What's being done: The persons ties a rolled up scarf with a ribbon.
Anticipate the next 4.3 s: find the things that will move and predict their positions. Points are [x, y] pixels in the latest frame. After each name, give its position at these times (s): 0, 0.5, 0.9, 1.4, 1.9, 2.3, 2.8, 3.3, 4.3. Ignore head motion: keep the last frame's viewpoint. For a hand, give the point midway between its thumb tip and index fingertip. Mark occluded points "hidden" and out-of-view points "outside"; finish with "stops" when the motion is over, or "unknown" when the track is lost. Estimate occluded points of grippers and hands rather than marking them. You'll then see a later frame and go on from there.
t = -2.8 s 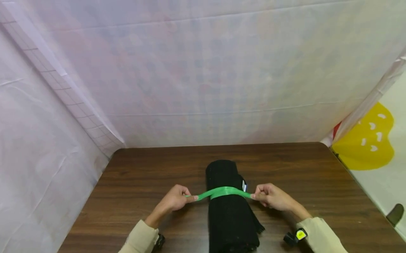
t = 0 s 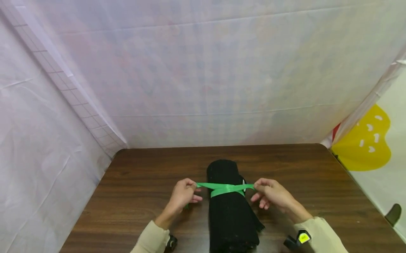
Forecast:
left hand: [203, 184] [203, 177] [204, 177] [206, 177] [208, 177] [211, 175] [217, 179] [214, 178] [213, 176]
right hand: [258, 186] [258, 180] [253, 182] [256, 177] [254, 174] [252, 171] [249, 176] [247, 176] [245, 175]

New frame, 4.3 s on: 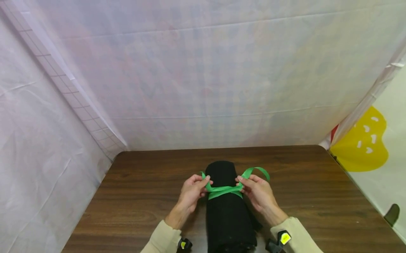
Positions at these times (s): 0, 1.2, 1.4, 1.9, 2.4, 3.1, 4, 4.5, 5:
left hand: [213, 177] [223, 174] [226, 175] [228, 176] [230, 176] stops
right hand: [244, 176] [230, 174] [228, 177] [225, 185] [225, 183] [228, 177] stops

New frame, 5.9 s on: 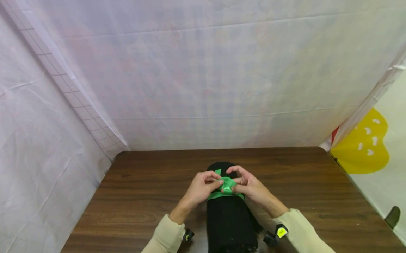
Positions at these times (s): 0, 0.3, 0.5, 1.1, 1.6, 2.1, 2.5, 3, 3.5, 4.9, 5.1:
left hand: [229, 179] [229, 180] [230, 180] [229, 180] [228, 179] [228, 179] [227, 181] [224, 185] [223, 187] [212, 184] [212, 184]
right hand: [234, 179] [232, 181] [232, 178] [235, 177] [239, 181] [240, 181] [241, 179] [240, 181] [240, 181] [246, 184] [247, 184]

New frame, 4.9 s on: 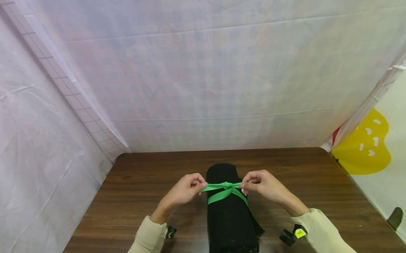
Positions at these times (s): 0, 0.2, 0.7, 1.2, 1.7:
left hand: [212, 185] [212, 186] [209, 186] [206, 186] [203, 186]
right hand: [246, 185] [247, 185] [252, 185] [258, 185] [261, 186]

